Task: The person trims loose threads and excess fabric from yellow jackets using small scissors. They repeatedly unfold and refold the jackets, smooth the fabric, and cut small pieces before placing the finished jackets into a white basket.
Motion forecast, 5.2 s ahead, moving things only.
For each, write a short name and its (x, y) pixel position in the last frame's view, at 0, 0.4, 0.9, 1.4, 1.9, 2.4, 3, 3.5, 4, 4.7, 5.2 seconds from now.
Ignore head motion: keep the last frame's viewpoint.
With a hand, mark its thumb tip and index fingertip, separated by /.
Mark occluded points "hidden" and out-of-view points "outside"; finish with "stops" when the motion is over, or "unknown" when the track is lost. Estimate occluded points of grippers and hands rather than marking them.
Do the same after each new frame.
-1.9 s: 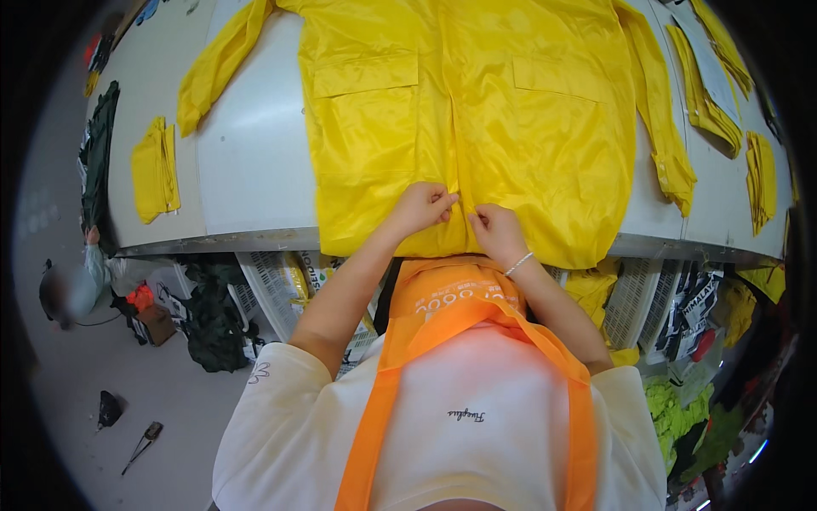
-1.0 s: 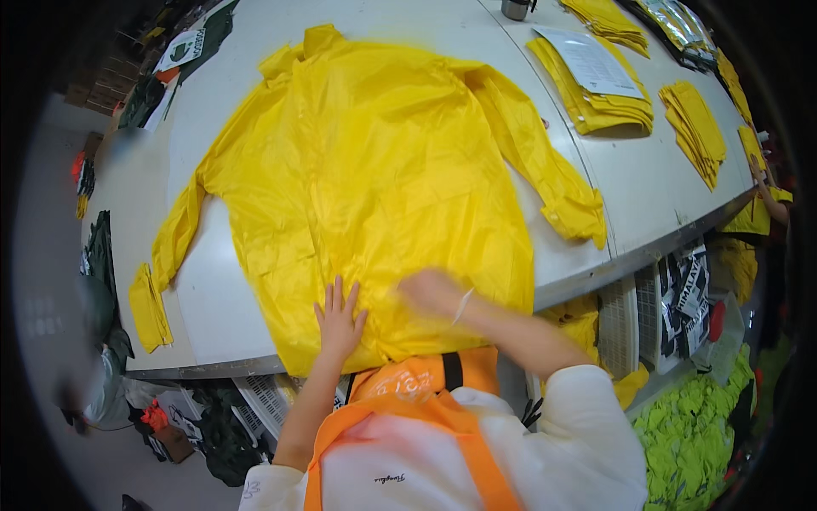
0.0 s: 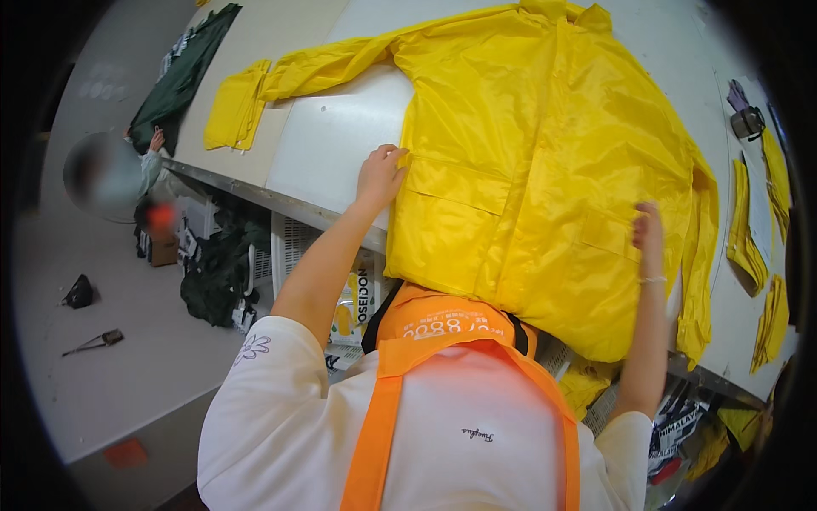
yellow rain jacket: (543, 166) (537, 159) (531, 146) (533, 162) (533, 162) (527, 140) (537, 165) (528, 177) (534, 169) (619, 201) (646, 222)
small pink thread scissors: (641, 215) (417, 155) (394, 148) (472, 186) (511, 138) (483, 186) (519, 229) (502, 254) (540, 270) (658, 291) (718, 249)
left hand: (404, 171)/(404, 153) (404, 159)/(402, 156) (400, 153)/(399, 151) (351, 233)/(348, 234) (415, 164)/(415, 134) (288, 70)/(299, 70) (405, 198)/(426, 174) (444, 221)/(441, 221) (419, 230)/(439, 168) (620, 253)/(630, 237) (664, 272)/(668, 242)
right hand: (645, 209)/(636, 207) (435, 169)/(447, 167) (413, 163)/(425, 159) (495, 192)/(499, 185) (509, 146)/(515, 153) (496, 193)/(493, 202) (525, 216)/(508, 219) (493, 242)/(494, 236) (524, 256)/(522, 243) (625, 282)/(645, 252) (708, 241)/(706, 222)

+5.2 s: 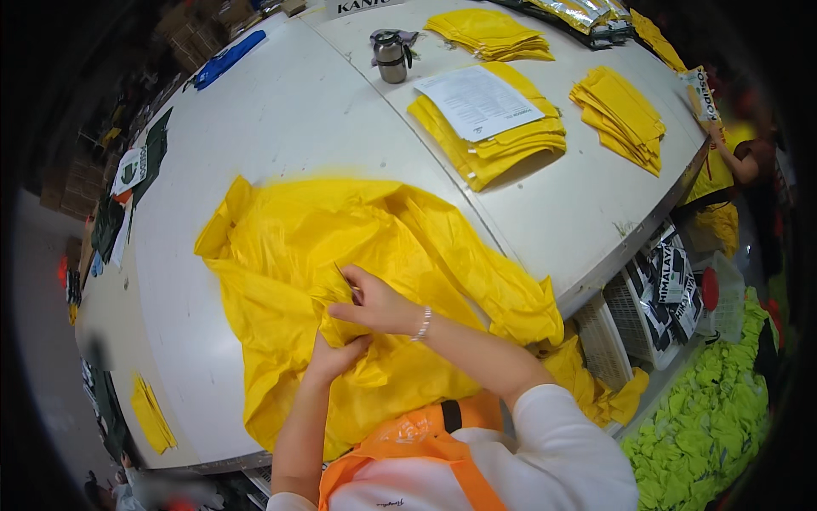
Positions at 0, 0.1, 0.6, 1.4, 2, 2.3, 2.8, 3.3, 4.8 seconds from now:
yellow rain jacket: (357, 300) (363, 297) (366, 291) (359, 289) (378, 293) (382, 275) stops
small pink thread scissors: (354, 291) (394, 244) (524, 212) (522, 221) stops
stack of yellow pouches with paper sheet: (488, 121) (488, 121) (488, 121) (488, 121) (488, 121) (486, 118) (484, 107) (481, 99) (476, 94)
left hand: (366, 345)/(354, 317) (353, 326)/(348, 315) (356, 275)/(358, 278) (243, 325)/(218, 341) (312, 265)/(277, 225) (463, 210)/(456, 154) (487, 135)/(489, 128) (477, 108)/(479, 103) (491, 116)/(490, 111)
right hand: (336, 304)/(336, 282) (396, 250)/(400, 241) (522, 213)/(527, 208) (460, 241)/(477, 213) (493, 177)/(505, 173) (499, 149)/(496, 153) (510, 157)/(506, 143) (497, 126)/(496, 118) (508, 134)/(508, 130)

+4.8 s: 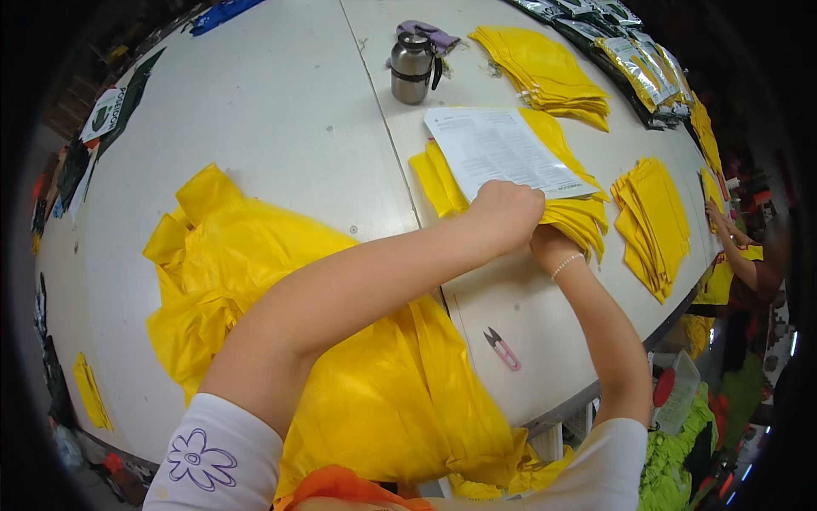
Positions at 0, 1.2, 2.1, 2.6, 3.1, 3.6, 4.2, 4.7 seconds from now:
yellow rain jacket: (332, 351) (280, 361) (245, 411) (244, 429) (236, 447) (237, 433) (231, 449) (238, 437)
stack of yellow pouches with paper sheet: (511, 172) (502, 207) stops
left hand: (521, 221)/(522, 211) (202, 368)/(192, 344) (208, 460)/(209, 446) (213, 480)/(193, 460) (185, 481)/(160, 474) (123, 422)/(128, 408) (141, 461)/(149, 463) (222, 490)/(207, 483)
right hand: (528, 230)/(530, 222) (213, 348)/(223, 321) (190, 484)/(174, 451) (200, 510)/(183, 472) outside/(162, 472) outside/(246, 510) outside/(174, 478) outside/(198, 507)

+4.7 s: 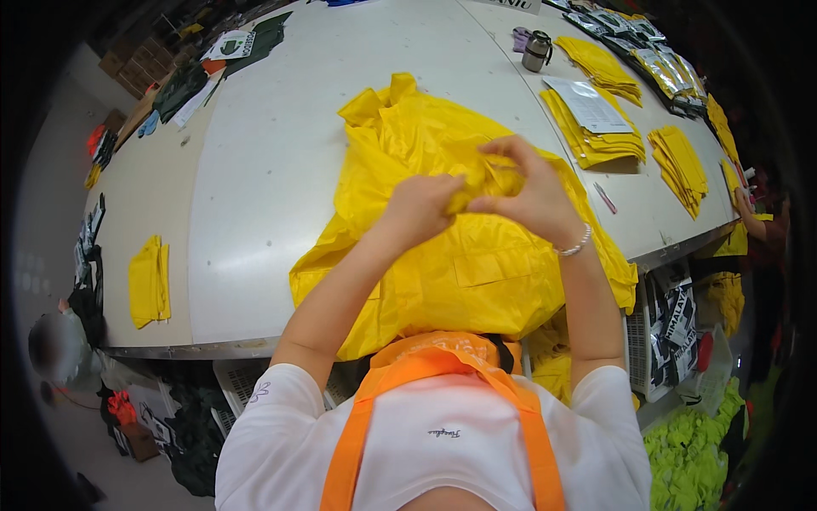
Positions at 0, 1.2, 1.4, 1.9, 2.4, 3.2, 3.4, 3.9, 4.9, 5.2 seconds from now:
yellow rain jacket: (434, 224) (460, 218) (462, 218) (452, 215) (439, 224) (443, 218) (443, 219) (445, 226) (501, 445) outside
left hand: (458, 211)/(454, 191) (396, 184)/(413, 171) (425, 198)/(435, 177) (473, 201)/(479, 191) (448, 242)/(457, 225) (480, 230)/(479, 211) (479, 253)/(483, 223) (332, 256)/(318, 253) (510, 499)/(570, 481) outside
right hand: (470, 206)/(488, 157) (546, 200)/(538, 178) (526, 172)/(516, 148) (482, 199)/(505, 159) (475, 243)/(479, 197) (485, 213)/(487, 188) (493, 209)/(493, 197) (531, 223)/(556, 213) outside unknown

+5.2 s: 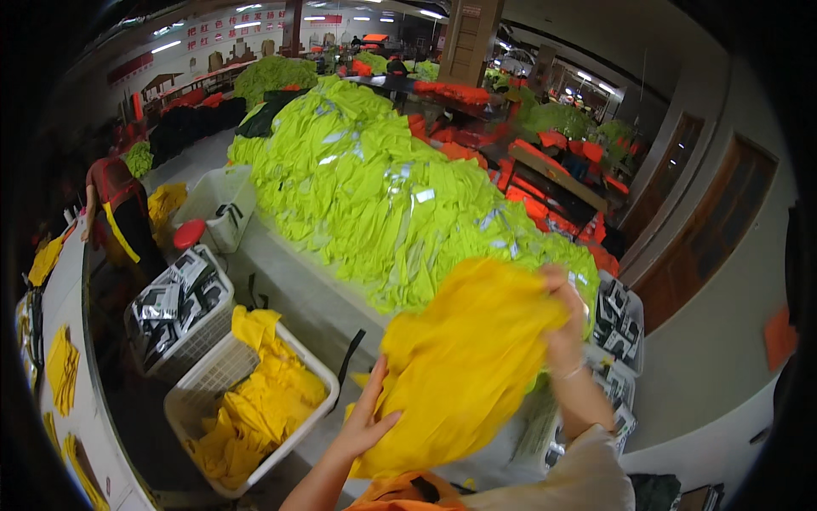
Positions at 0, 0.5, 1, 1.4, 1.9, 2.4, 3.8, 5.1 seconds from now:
yellow rain jacket: (460, 364) (530, 240) (500, 231) (500, 231) (500, 231) (500, 231) hidden hidden
yellow rain jacket: (271, 390) (271, 390) (271, 390) (271, 390) (241, 415) (149, 433) hidden hidden
left hand: (396, 413)/(376, 365) (322, 392)/(317, 384) (172, 484)/(151, 483) outside outside (192, 494)/(177, 494) unknown
right hand: (530, 317)/(541, 285) (483, 231)/(489, 222) (327, 385)/(327, 380) (299, 393)/(304, 384) (261, 432)/(260, 435) (188, 491)/(178, 498) unknown

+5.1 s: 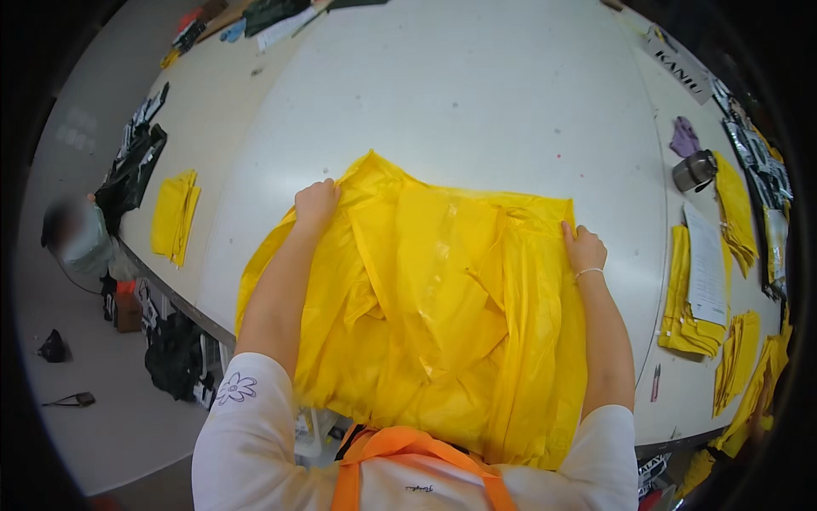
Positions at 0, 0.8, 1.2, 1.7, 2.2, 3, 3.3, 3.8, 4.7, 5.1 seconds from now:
yellow rain jacket: (428, 313) (378, 317) (394, 320) (389, 325) (390, 311) (393, 310) (400, 309) (395, 306) (411, 308) (461, 317)
left hand: (333, 189)/(325, 190) (376, 320)/(386, 329) (392, 348)/(404, 338) (417, 371)/(425, 353) (360, 286)/(362, 276) (394, 355)/(408, 346) (353, 247)/(348, 224) (344, 231)/(346, 230) (438, 297)/(446, 279) (438, 297)/(440, 282)
right hand: (567, 224)/(578, 240) (544, 299)/(545, 300) (537, 313)/(544, 319) (416, 347)/(414, 343) (512, 344)/(508, 334) (553, 277)/(568, 266) (398, 369)/(397, 341) (536, 297)/(544, 295) (444, 361)/(439, 327) (655, 373)/(664, 368)

